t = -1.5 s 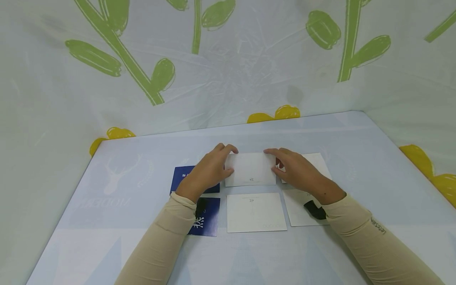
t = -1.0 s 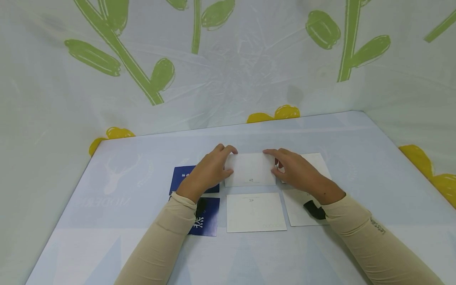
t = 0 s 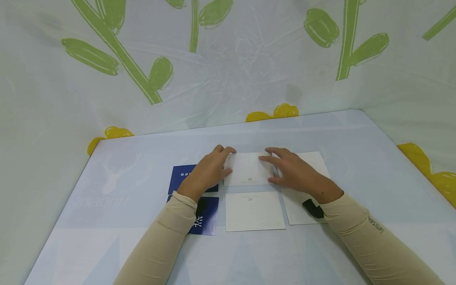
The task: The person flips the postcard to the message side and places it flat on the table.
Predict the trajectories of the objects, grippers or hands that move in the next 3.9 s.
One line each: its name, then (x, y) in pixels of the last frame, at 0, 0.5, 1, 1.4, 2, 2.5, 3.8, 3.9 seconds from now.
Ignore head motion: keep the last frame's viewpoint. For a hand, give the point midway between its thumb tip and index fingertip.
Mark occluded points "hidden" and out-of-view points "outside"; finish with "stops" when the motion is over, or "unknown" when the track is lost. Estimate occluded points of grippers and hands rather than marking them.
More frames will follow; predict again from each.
left hand: (233, 163) (233, 163) (235, 167) (234, 170) (234, 172) (234, 172) (235, 162) (231, 160)

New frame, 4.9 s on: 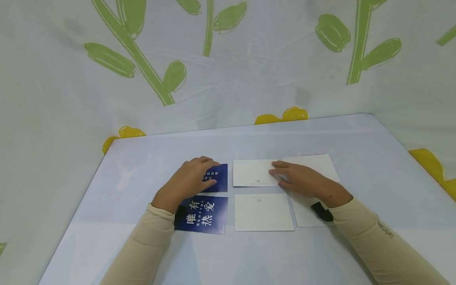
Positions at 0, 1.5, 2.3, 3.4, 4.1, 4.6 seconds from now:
left hand: (216, 175) (214, 183) stops

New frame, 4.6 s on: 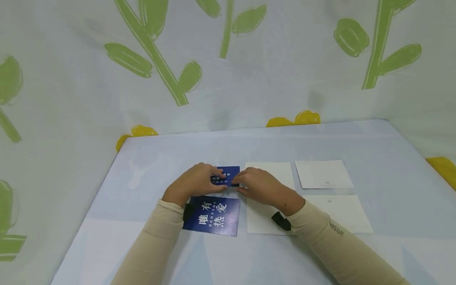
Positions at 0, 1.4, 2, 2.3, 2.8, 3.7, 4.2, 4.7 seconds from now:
left hand: (224, 183) (205, 187) (202, 187) (202, 187) (202, 183) (199, 182) (198, 179) (198, 175)
right hand: (233, 189) (234, 188) (234, 187) (234, 187) (234, 184) (233, 182) (234, 181) (235, 179)

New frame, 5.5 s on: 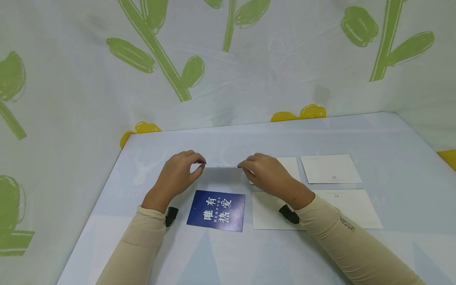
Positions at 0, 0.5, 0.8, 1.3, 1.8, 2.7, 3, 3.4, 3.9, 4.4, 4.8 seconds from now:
left hand: (202, 166) (202, 165) (202, 163) (202, 161) (202, 158) (201, 155) stops
right hand: (240, 170) (241, 169) (241, 167) (241, 164) (241, 159) (241, 157) (240, 159) (235, 162) (235, 168) stops

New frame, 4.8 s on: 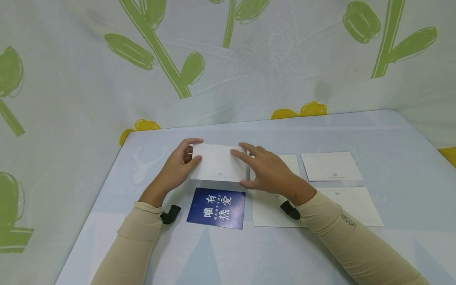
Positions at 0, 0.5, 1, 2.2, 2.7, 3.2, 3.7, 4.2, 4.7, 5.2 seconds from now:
blue postcard with small white text and white back: (219, 162) (220, 163) (222, 164) (222, 168) (222, 170) stops
left hand: (200, 149) (200, 151) (200, 151) (202, 155) (202, 158) (203, 163) (204, 168) (205, 170) stops
right hand: (234, 169) (235, 170) (236, 172) (239, 182) stops

